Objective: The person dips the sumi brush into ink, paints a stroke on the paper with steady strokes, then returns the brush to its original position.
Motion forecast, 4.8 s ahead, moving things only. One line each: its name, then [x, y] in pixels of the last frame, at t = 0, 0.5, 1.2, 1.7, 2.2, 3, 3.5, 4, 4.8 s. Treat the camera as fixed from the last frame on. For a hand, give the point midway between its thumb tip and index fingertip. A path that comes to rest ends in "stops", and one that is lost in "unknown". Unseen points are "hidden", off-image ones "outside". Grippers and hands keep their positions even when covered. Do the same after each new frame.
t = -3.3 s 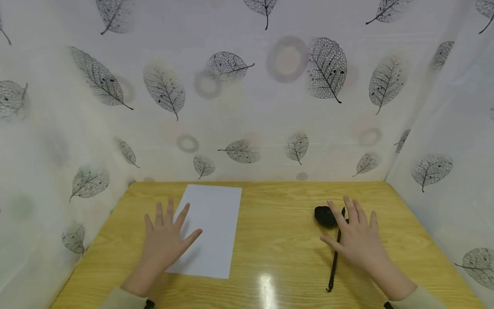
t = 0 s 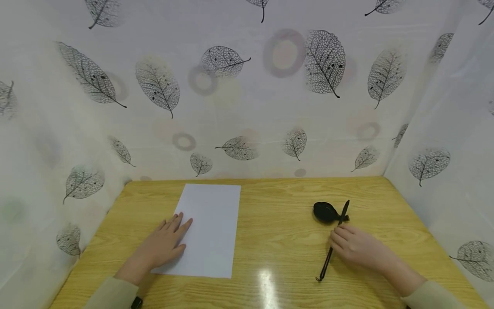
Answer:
white sheet of paper: [203, 227] [206, 228] [218, 230] [229, 232] [240, 233] [252, 232] stops
dark sumi brush: [335, 238] [336, 233] [339, 221] [345, 213] [352, 205] [358, 197] [362, 195] [364, 196] [365, 198]
left hand: [188, 232] [192, 234] [203, 237] [214, 239] [226, 240] [240, 240] unknown
right hand: [334, 242] [336, 234] [341, 218] [349, 209] [354, 200] [355, 197] [354, 196] [354, 197] [355, 201]

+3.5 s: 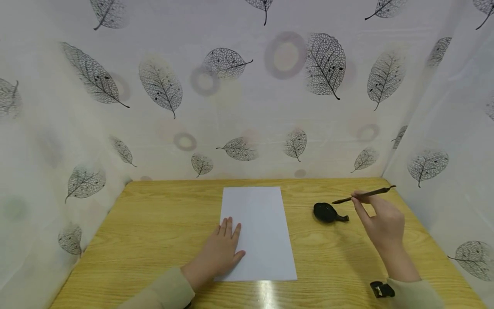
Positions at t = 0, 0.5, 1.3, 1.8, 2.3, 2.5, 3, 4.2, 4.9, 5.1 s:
dark sumi brush: [362, 195] [364, 196] [365, 198] [366, 198] [370, 198] [371, 196] [372, 195] [380, 197] [384, 196] [386, 195]
right hand: [354, 196] [354, 197] [355, 201] [357, 201] [362, 198] [364, 196] [365, 194] [378, 196] stops

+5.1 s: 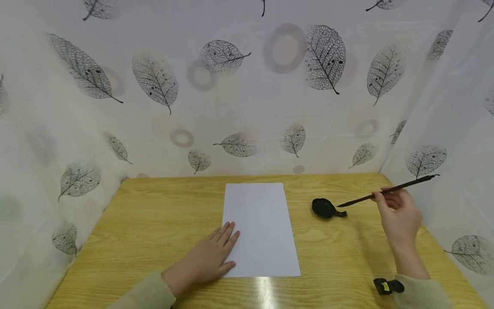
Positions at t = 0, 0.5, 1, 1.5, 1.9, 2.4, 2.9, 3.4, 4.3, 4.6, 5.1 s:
dark sumi brush: [384, 191] [376, 193] [375, 191] [383, 192] [379, 194] [384, 190] [368, 186] [341, 183] [309, 183] [300, 186] [284, 191]
right hand: [378, 191] [374, 192] [371, 190] [378, 192] [376, 193] [377, 190] [359, 185] [337, 183] [306, 183] [297, 186] [280, 190]

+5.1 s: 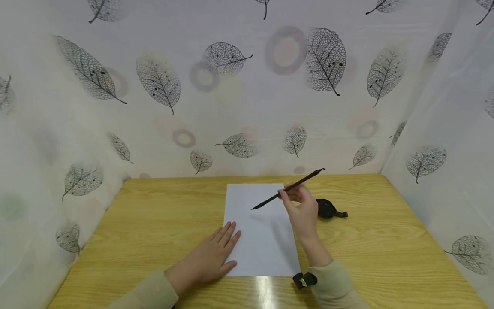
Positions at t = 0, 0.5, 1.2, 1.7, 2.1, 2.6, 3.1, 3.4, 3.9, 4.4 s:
dark sumi brush: [285, 191] [276, 193] [267, 195] [265, 197] [264, 198] [263, 198] [269, 196] [276, 196] [292, 195] [301, 196]
right hand: [281, 190] [272, 192] [263, 195] [262, 197] [261, 198] [261, 197] [266, 196] [273, 195] [289, 196] [298, 198]

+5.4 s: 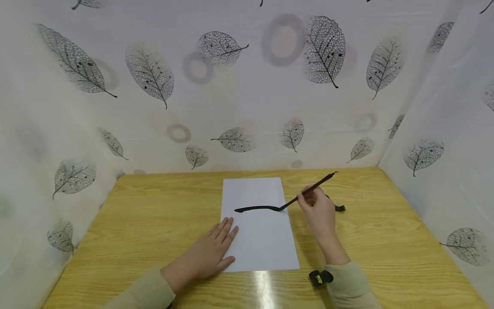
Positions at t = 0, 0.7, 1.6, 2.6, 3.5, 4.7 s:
dark sumi brush: [304, 193] [303, 193] [318, 183] [326, 195] [331, 211] [338, 221]
right hand: [301, 195] [300, 194] [312, 184] [321, 190] [334, 206] [339, 220]

